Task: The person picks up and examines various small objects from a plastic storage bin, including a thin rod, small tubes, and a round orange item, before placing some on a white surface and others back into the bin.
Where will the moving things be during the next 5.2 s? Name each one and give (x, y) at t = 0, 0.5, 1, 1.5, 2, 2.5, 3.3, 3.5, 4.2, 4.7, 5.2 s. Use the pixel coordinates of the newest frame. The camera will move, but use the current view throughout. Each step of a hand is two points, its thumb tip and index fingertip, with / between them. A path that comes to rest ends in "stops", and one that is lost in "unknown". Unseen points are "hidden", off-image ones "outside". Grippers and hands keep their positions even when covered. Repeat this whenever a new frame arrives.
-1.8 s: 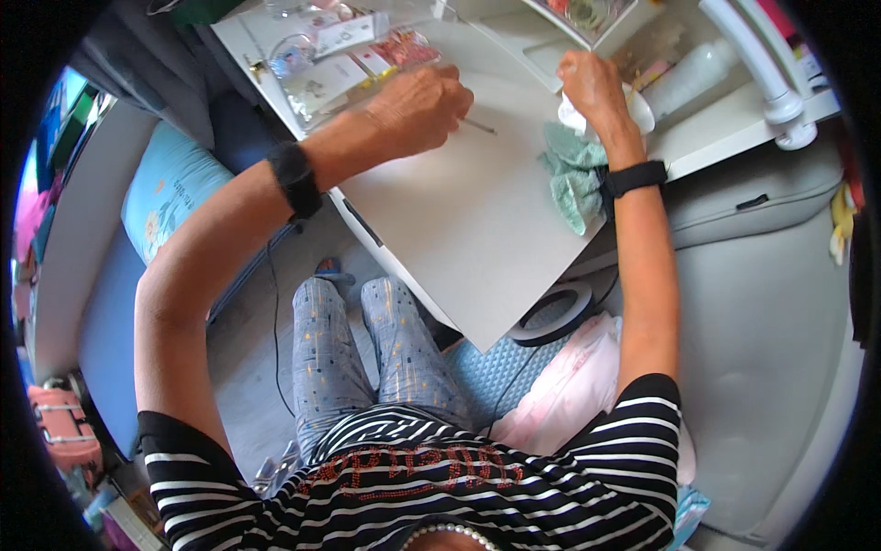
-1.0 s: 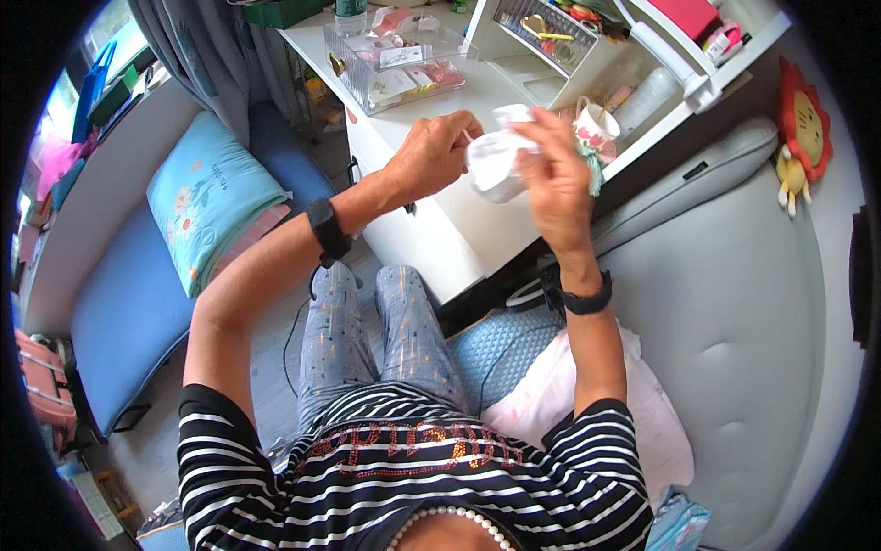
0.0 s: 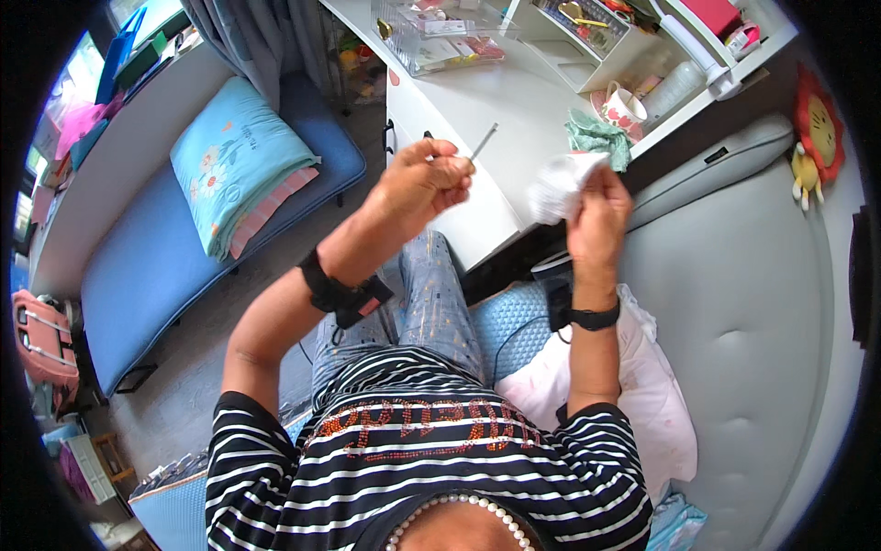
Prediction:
thin metal rod: (482, 145) (521, 164) (462, 202) hidden hidden hidden hidden hidden hidden hidden hidden
white tissue wipe: (562, 186) (501, 192) (467, 236) (478, 99) (483, 22) (538, 119) (544, 73) (536, 73) (528, 64) stops
clear plastic drawer with earring cards: (447, 34) (447, 34) (447, 34) (447, 34) (447, 34) (447, 34) (456, 39) (454, 38) (448, 46) (380, 82) (343, 214)
left hand: (461, 161)/(456, 154) (472, 207)/(484, 165) (462, 182)/(463, 189) outside (420, 17)/(419, 7) (445, 105)/(449, 68) (410, 64)/(422, 33) (404, 58)/(416, 32) (405, 3)/(401, 26) (315, 77)/(335, 79) (298, 250)/(298, 223)
right hand: (594, 167)/(579, 160) (513, 174)/(501, 176) (463, 227)/(467, 242) (486, 82)/(469, 83) (480, 14)/(470, 10) (547, 132)/(540, 110) (559, 86)/(550, 75) (551, 88)/(543, 82) (500, 35)/(499, 33) (474, 82)/(470, 60) (423, 231)/(423, 195)

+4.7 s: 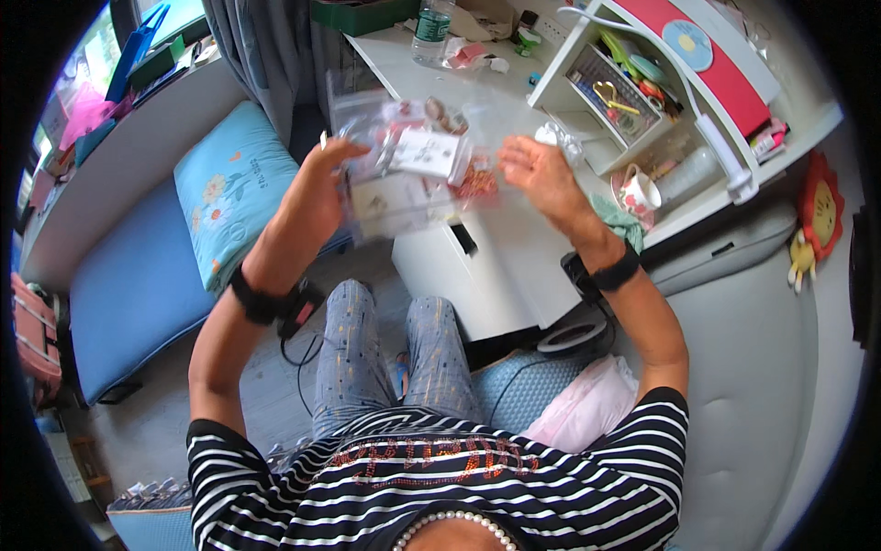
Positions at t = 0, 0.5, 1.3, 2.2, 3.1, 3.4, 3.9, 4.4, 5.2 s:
white tissue wipe: (557, 141) (557, 141) (557, 141) (557, 141) (545, 142) (597, 125) (588, 135) (580, 144) (560, 122)
clear plastic drawer with earring cards: (416, 158) (366, 292) (243, 197) (242, 187) stops
left hand: (350, 147)/(369, 148) (317, 326)/(315, 293) (219, 213)/(220, 208) (270, 193)/(269, 175) (524, 178)/(536, 163) (542, 169)/(549, 157) (532, 198)/(532, 194) (534, 191)/(534, 186) (537, 194)/(541, 186)
right hand: (507, 168)/(505, 141) (444, 317)/(444, 277) (285, 198)/(280, 177) (268, 202)/(263, 189) (544, 157)/(543, 153) (590, 140)/(589, 140) (605, 143)/(613, 144) (582, 142)/(581, 138) (570, 125)/(562, 124)

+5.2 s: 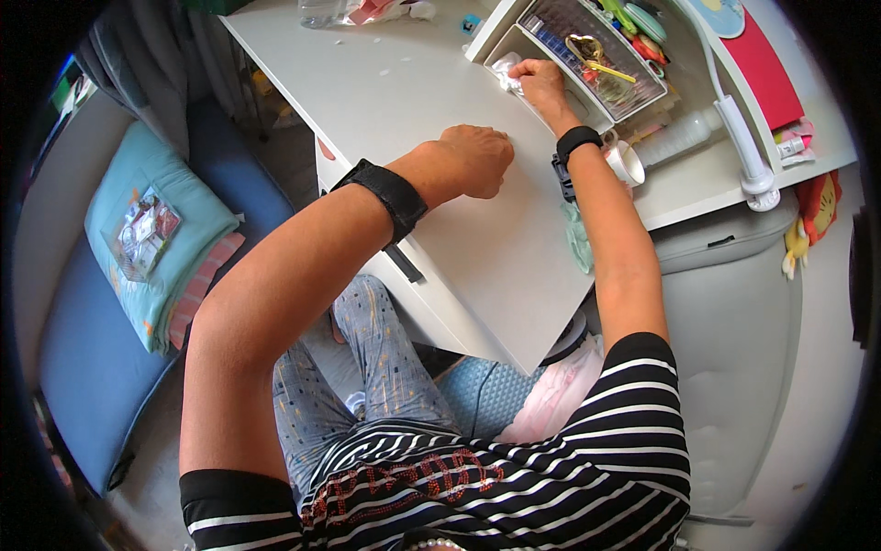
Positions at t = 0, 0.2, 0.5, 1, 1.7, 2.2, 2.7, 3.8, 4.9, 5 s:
white tissue wipe: (507, 73) (533, 69) (538, 64) (516, 65) (529, 134) (497, 113) (557, 103) (470, 59) (430, 54) (399, 82)
left hand: (490, 181)/(492, 166) (488, 180)/(493, 161) (491, 188)/(499, 158) (490, 185)/(500, 157) (482, 173)/(501, 153) (481, 170)/(497, 154) (488, 176)/(509, 149) (484, 174)/(509, 150) (439, 179)/(440, 173) (416, 188)/(421, 174)
right hand: (518, 76)/(508, 75) (545, 72)/(545, 65) (532, 68)/(535, 70) (516, 66)/(519, 70) (544, 125)/(543, 127) (508, 116)/(507, 116) (561, 96)/(571, 86) (467, 69)/(469, 66) (448, 83)/(436, 73) (432, 87)/(416, 74)

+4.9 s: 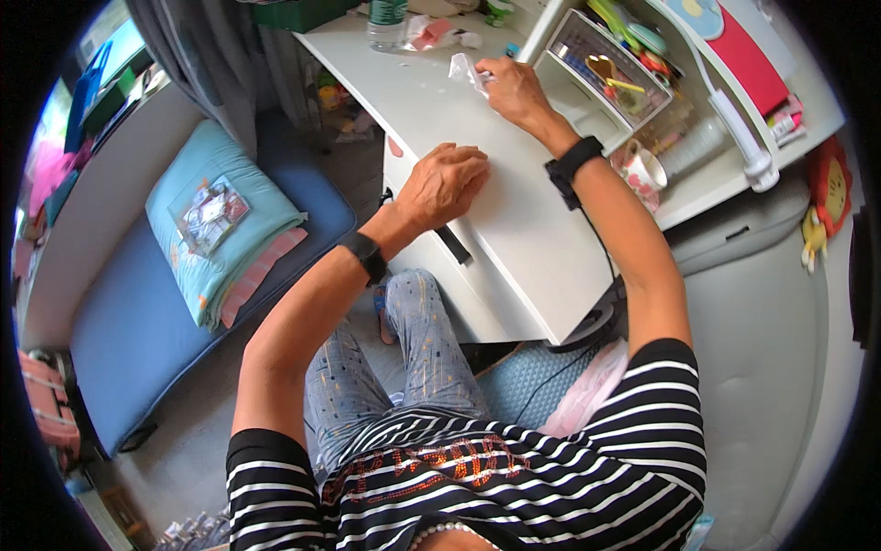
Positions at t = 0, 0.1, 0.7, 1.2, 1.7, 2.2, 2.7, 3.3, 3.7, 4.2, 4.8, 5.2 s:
white tissue wipe: (468, 72) (444, 93) (407, 80) (436, 67) (501, 151) (501, 151) (501, 151) (501, 151) (501, 151) (542, 271) (432, 128) (429, 61)
left hand: (479, 170)/(479, 165) (459, 177)/(464, 166) (433, 186)/(443, 172) (424, 179)/(433, 173) (511, 124)/(507, 97) (519, 90)/(515, 71) (525, 85)/(520, 65) (523, 81)/(525, 70) (517, 128)/(519, 110) (517, 279)/(534, 251) (439, 163)/(434, 143) (430, 93)/(420, 62)
right hand: (485, 96)/(475, 88) (471, 97)/(458, 87) (420, 73)/(406, 63) (449, 72)/(442, 64) (579, 157)/(582, 148) (595, 136)/(591, 135) (591, 129)/(587, 127) (600, 140)/(600, 142) (567, 151)/(561, 136) (576, 255)/(561, 250) (452, 129)/(446, 128) (446, 67)/(435, 57)

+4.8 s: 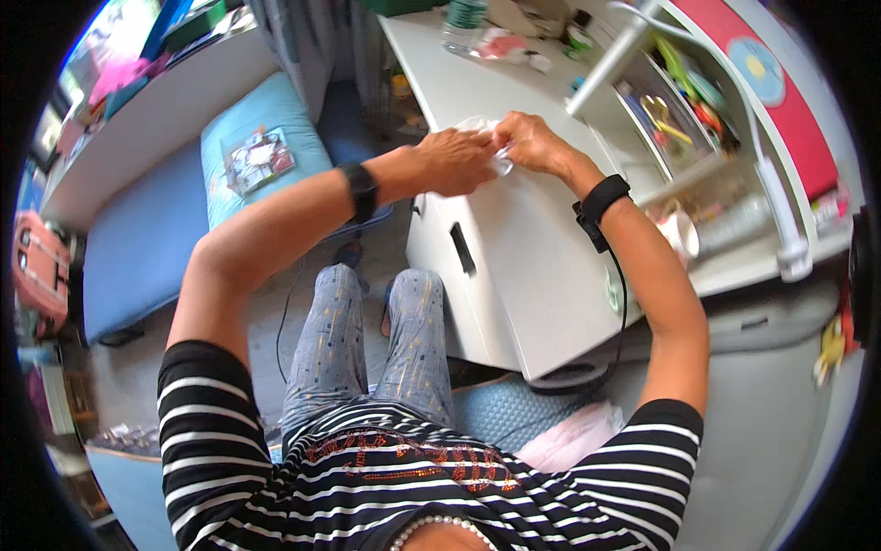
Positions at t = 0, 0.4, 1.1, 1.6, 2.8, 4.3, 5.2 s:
white tissue wipe: (487, 143) (506, 80) (485, 76) stops
clear plastic drawer with earring cards: (259, 160) (259, 160) (259, 160) (254, 157) (270, 203) (588, 180) (614, 164)
left hand: (483, 178)/(485, 158) (497, 110)/(497, 79) (265, 223)/(259, 222) (235, 179)/(231, 181) (232, 232)/(232, 217) (522, 94)/(525, 104) (549, 89)/(545, 72)
right hand: (506, 150)/(501, 148) (520, 92)/(513, 79) (273, 273)/(283, 246) (258, 184)/(272, 191) (313, 241)/(319, 228) (606, 204)/(593, 198) (594, 193)/(611, 189)

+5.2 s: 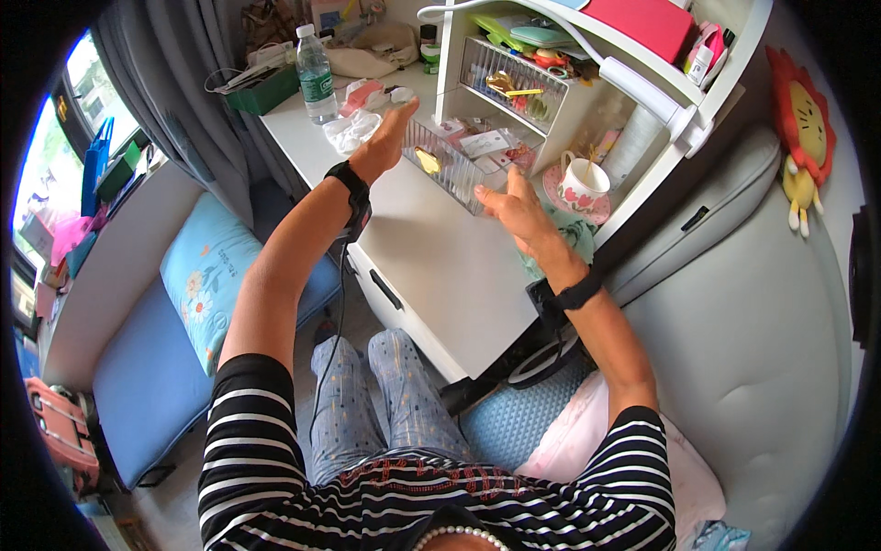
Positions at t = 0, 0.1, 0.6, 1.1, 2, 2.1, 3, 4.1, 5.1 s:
clear plastic drawer with earring cards: (465, 154) (456, 155) (472, 153) (498, 130) (482, 144) stops
clear plastic drawer with hair rollers and yellow handle clip: (512, 85) (512, 85) (512, 85) (512, 85) (519, 86) (506, 80) (477, 107) (385, 218) (338, 287)
left hand: (409, 117)/(404, 102) (403, 119)/(398, 109) (441, 163)/(440, 146) (479, 143)/(487, 115) (500, 109)/(508, 88) (496, 105)/(506, 84) (450, 88)/(447, 104) (308, 227)/(318, 229) (289, 326)/(292, 288)
right hand: (474, 186)/(499, 173) (470, 196)/(498, 170) (476, 206)/(478, 191) (508, 171)/(521, 154) (515, 112)/(521, 86) (507, 112)/(516, 85) (551, 113)/(570, 108) (469, 216)/(472, 203) (452, 317)/(453, 257)

